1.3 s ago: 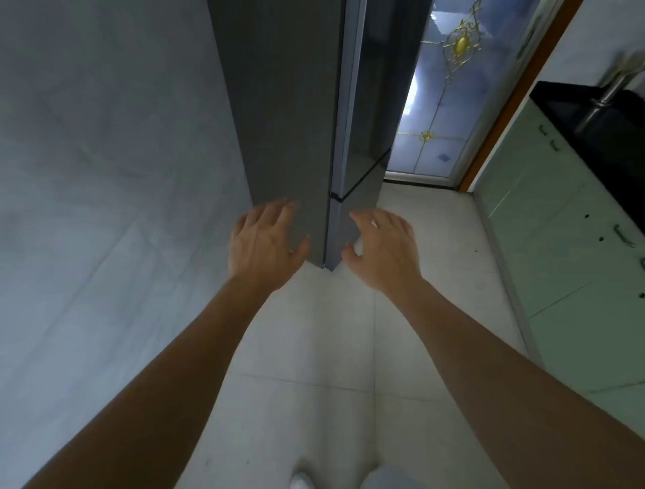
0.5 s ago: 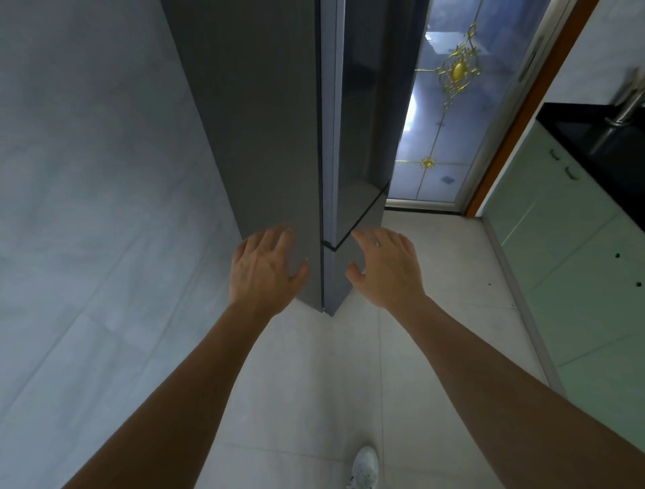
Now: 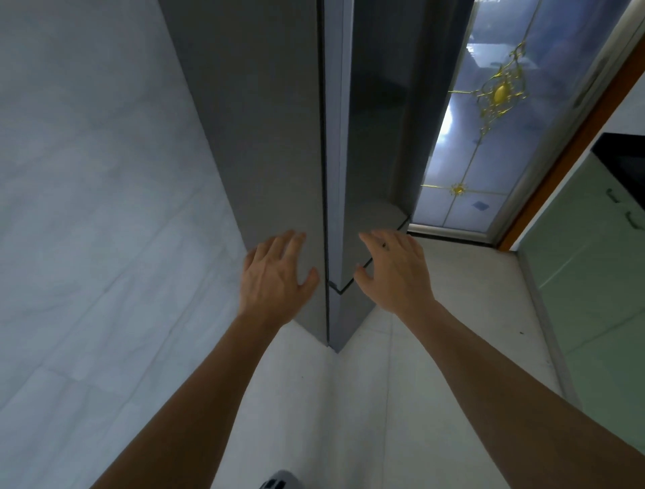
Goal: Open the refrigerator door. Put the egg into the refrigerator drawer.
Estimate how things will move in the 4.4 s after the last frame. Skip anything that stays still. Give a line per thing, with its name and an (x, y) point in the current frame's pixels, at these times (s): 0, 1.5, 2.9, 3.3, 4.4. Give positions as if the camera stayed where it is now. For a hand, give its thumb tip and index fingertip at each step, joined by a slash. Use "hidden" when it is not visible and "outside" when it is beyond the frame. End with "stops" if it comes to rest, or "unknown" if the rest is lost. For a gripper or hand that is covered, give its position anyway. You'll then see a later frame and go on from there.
upper refrigerator door: (383, 121) outside (502, 67) (533, 69) (545, 45)
left hand: (316, 268)/(300, 233) (345, 158)/(336, 121) (440, 145)/(453, 103) (469, 149)/(498, 105) (515, 120)/(547, 91)
right hand: (361, 267)/(367, 239) (337, 104)/(335, 98) (482, 161)/(487, 142) (507, 174)/(530, 136) (576, 132)/(594, 94)

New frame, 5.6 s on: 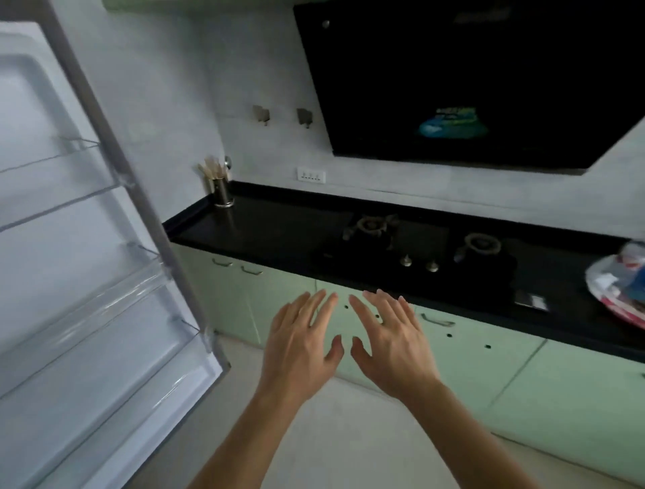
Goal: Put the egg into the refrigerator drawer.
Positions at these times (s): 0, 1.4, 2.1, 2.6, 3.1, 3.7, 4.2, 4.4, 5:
left hand: (338, 339)/(330, 297) outside/(621, 477) outside outside outside outside outside outside/(636, 283) (633, 298)/(615, 288)
right hand: (355, 343)/(356, 300) outside outside outside outside outside outside outside outside

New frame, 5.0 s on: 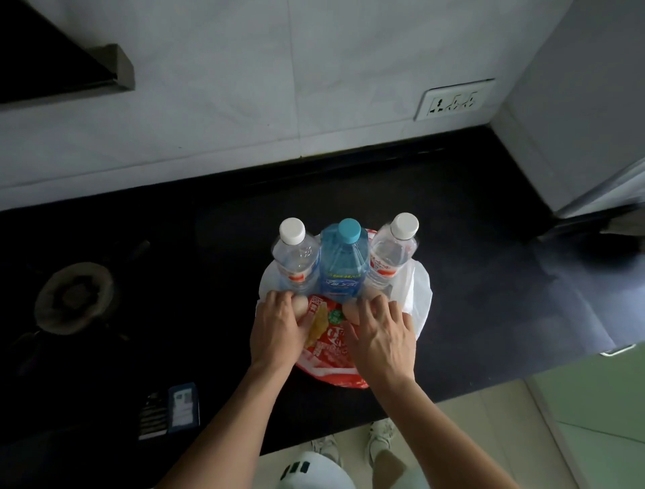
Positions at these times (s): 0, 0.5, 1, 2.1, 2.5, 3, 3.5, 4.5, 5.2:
pale brown egg: (298, 305) (306, 316) (310, 314) (294, 394) outside outside hidden hidden hidden
pale brown egg: (352, 311) (347, 313) (352, 310) (370, 328) (311, 463) outside hidden hidden hidden
left hand: (315, 315)/(295, 298) (321, 325)/(304, 313) (328, 318)/(311, 306) (325, 373)/(324, 385) outside outside unknown
right hand: (347, 327)/(363, 305) (341, 323)/(357, 299) (342, 317)/(350, 300) (343, 351)/(346, 336) outside outside unknown

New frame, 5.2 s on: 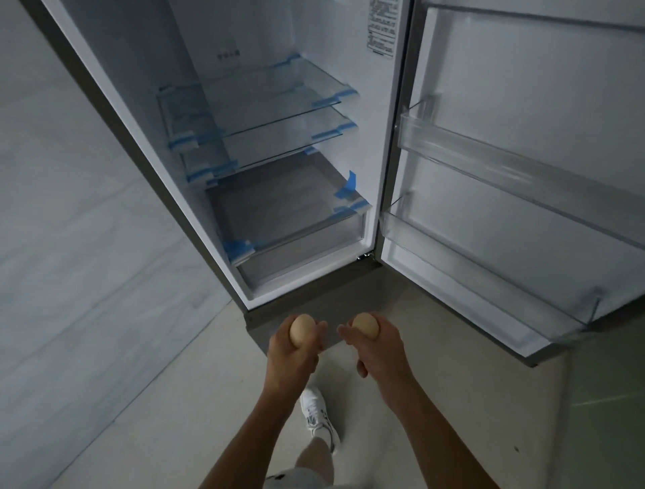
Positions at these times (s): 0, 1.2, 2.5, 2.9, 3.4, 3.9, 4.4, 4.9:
pale brown egg: (303, 330) (268, 220) (266, 217) (265, 216) (267, 216) (270, 217) stops
pale brown egg: (365, 326) (307, 207) (298, 208) stops
left hand: (321, 325)/(315, 324) (277, 216)/(265, 220) (275, 219)/(262, 220) (277, 218)/(260, 217) (275, 216)/(261, 224) (282, 216)/(262, 222) (281, 234)/(258, 224) (282, 257)/(270, 238)
right hand: (339, 327)/(350, 327) (297, 213)/(302, 206) (288, 214)/(298, 206) (289, 214)/(300, 205) (287, 214)/(299, 204) (288, 214)/(300, 203) (308, 206)/(317, 196) (329, 252)/(323, 262)

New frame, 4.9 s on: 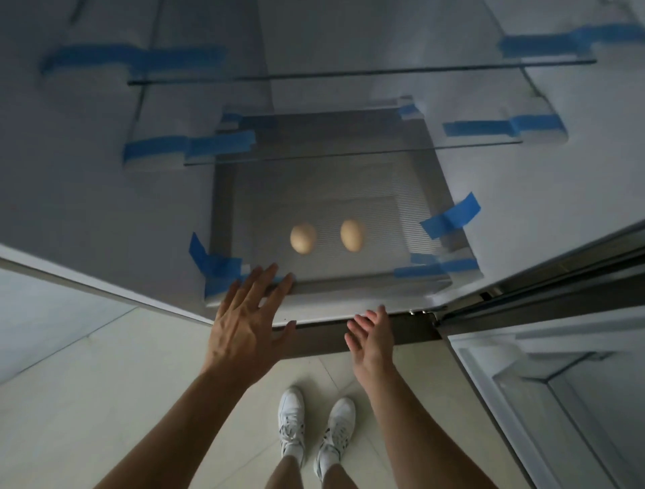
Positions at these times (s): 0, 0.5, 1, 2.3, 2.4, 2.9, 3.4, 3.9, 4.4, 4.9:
pale brown egg: (303, 238) (303, 238) (303, 238) (303, 238) (303, 238) (303, 238) (303, 233) (295, 260) (301, 368) (311, 368)
pale brown egg: (352, 235) (352, 235) (352, 235) (352, 235) (352, 235) (352, 235) (349, 228) (356, 260) (350, 356) (330, 366)
clear plastic refrigerator drawer: (338, 262) (339, 265) (337, 285) (347, 347) stops
left hand: (293, 324)/(287, 278) (290, 330)/(287, 280) (294, 321)/(287, 282) (295, 322)/(285, 280) (292, 314)/(276, 280) (315, 257)/(285, 223) (321, 237)/(295, 227) (309, 271)/(293, 252) (315, 386)/(304, 358) (317, 386)/(313, 355)
right hand: (375, 310)/(359, 313) (376, 295)/(351, 295) (387, 331)/(354, 325) (409, 433)/(399, 431) (416, 444)/(415, 463) (351, 235)/(377, 226) (327, 224)/(358, 212) (335, 264)/(352, 253) (333, 368)/(346, 353) (326, 378)/(329, 359)

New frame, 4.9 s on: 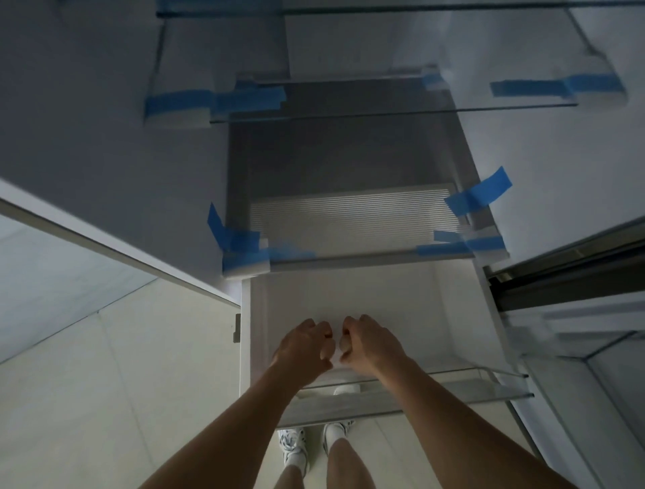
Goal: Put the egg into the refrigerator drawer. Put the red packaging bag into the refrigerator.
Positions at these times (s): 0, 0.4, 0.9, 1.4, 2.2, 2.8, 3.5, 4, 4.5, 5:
pale brown egg: (326, 346) (319, 345) (312, 342) (314, 343) hidden hidden hidden hidden hidden hidden
pale brown egg: (346, 344) (349, 343) (357, 341) (359, 342) (373, 364) (373, 364) hidden hidden hidden hidden
left hand: (333, 363)/(329, 333) (329, 363)/(319, 334) (324, 362)/(312, 334) (324, 361)/(312, 334) (363, 371)/(350, 319) (426, 392)/(427, 311) outside unknown
right hand: (342, 355)/(344, 337) (349, 352)/(353, 334) (353, 360)/(354, 332) (352, 363)/(353, 334) (392, 350)/(403, 311) (455, 377)/(504, 330) outside unknown

